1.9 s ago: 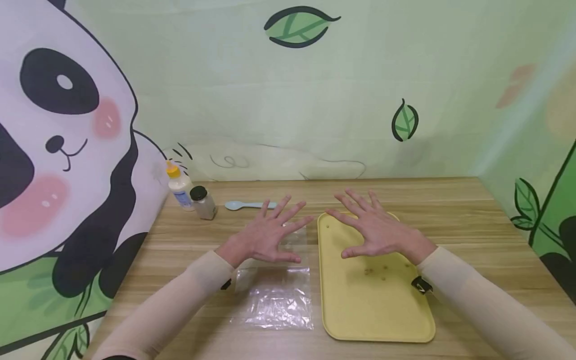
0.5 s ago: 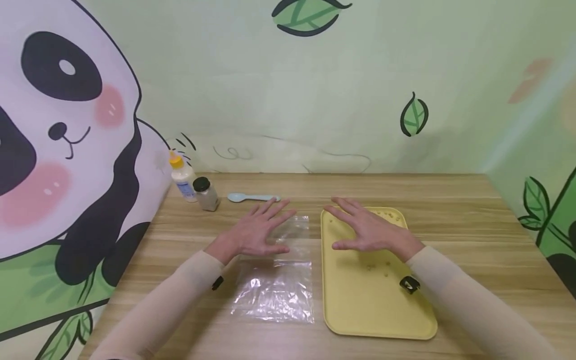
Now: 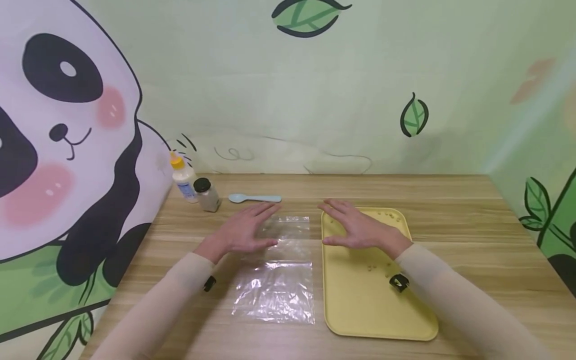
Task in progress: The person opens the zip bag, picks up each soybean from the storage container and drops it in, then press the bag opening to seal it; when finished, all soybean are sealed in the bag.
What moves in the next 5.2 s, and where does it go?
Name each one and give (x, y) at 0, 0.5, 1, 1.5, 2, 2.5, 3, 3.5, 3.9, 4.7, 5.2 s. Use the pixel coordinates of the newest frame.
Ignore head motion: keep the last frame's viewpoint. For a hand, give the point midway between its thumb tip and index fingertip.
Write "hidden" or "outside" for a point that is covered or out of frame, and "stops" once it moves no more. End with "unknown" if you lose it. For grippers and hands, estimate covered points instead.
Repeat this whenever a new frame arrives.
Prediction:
left hand: (277, 219) (269, 221) (262, 221) (259, 218) (257, 216) (255, 217) (253, 218) stops
right hand: (315, 219) (312, 219) (306, 216) (302, 215) stops

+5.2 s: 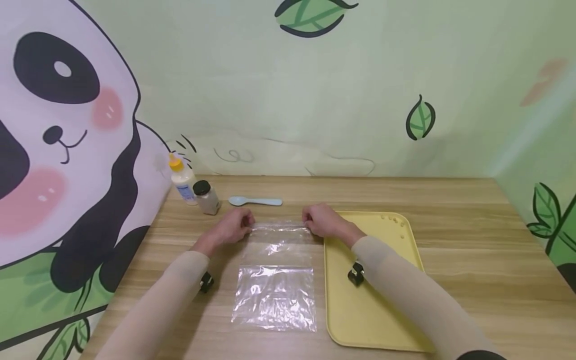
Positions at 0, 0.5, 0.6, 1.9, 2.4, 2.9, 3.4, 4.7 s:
clear plastic zip bag: (277, 273) (273, 274) (275, 273) (284, 274) (286, 273) (287, 268) (286, 265) (285, 260)
right hand: (301, 220) (301, 220) (301, 220) (305, 218) (308, 216) (312, 215) (314, 215) (318, 216)

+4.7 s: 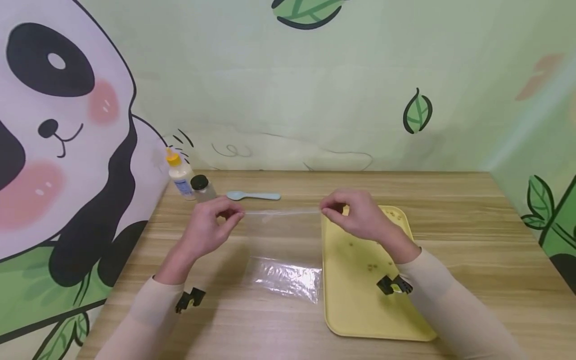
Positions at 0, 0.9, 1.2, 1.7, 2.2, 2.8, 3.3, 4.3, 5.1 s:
left hand: (243, 212) (244, 214) (245, 214) (247, 215) (248, 217) (254, 215) (275, 221) (283, 233) (291, 263)
right hand: (316, 209) (297, 211) (293, 210) (288, 214) (287, 218) (286, 216) (285, 215) (285, 214) (287, 207)

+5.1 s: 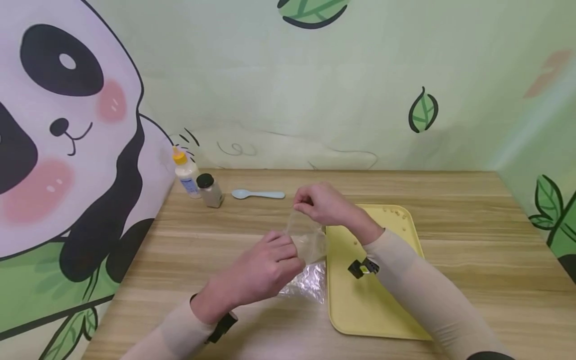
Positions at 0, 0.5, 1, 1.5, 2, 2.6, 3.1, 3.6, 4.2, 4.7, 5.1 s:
clear plastic zip bag: (299, 254) (299, 254) (297, 254) (292, 247) (291, 246) (289, 247) (289, 246) stops
left hand: (296, 261) (298, 270) (298, 261) (285, 237) (275, 219) (277, 219) (276, 219) (274, 216) (267, 216) stops
right hand: (291, 206) (292, 204) (292, 202) (293, 203) (294, 203) (294, 204) (294, 203) (301, 199) (317, 201) (328, 207) (337, 211)

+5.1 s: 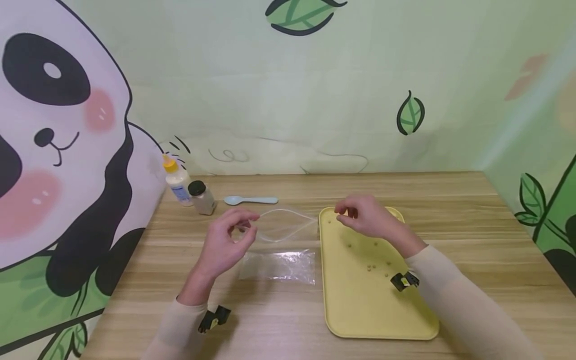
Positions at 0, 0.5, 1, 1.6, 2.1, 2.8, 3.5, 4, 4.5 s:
small tan soybean: (375, 244) (375, 244) (375, 244) (375, 244) (376, 243) (375, 243) (374, 242) (371, 232) (360, 219)
right hand: (330, 214) (342, 218) (356, 226) (363, 234) (365, 237) (365, 239) (365, 238) (362, 230) (352, 218)

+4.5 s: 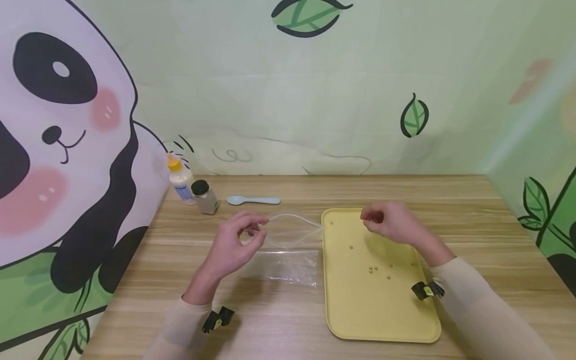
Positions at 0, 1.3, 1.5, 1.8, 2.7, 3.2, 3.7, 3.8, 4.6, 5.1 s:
small tan soybean: (363, 220) (299, 216) (294, 217) hidden hidden hidden hidden hidden hidden hidden
right hand: (354, 219) (296, 216) (292, 217) (292, 218) (313, 204) (318, 208) (322, 214) (322, 215) stops

